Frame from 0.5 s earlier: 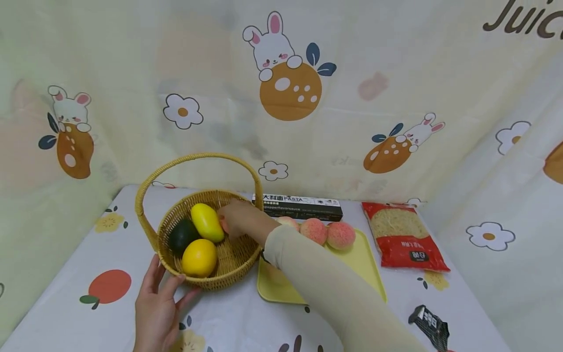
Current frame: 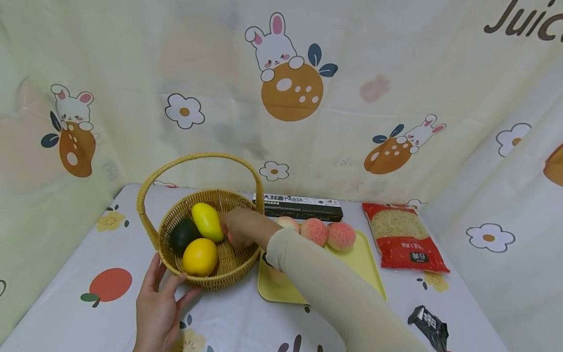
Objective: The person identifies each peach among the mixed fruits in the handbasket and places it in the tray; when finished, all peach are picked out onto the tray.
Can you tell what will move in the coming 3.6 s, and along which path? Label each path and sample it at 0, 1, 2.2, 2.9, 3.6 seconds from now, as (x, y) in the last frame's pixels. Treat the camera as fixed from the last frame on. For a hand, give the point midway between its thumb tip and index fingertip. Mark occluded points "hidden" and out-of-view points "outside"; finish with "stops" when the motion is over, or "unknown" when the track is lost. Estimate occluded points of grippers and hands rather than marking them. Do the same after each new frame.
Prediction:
pink peach: (224, 228) (239, 228) (335, 252) (323, 265) (325, 263)
right hand: (246, 236) (246, 221) (340, 243) (328, 256) (336, 254)

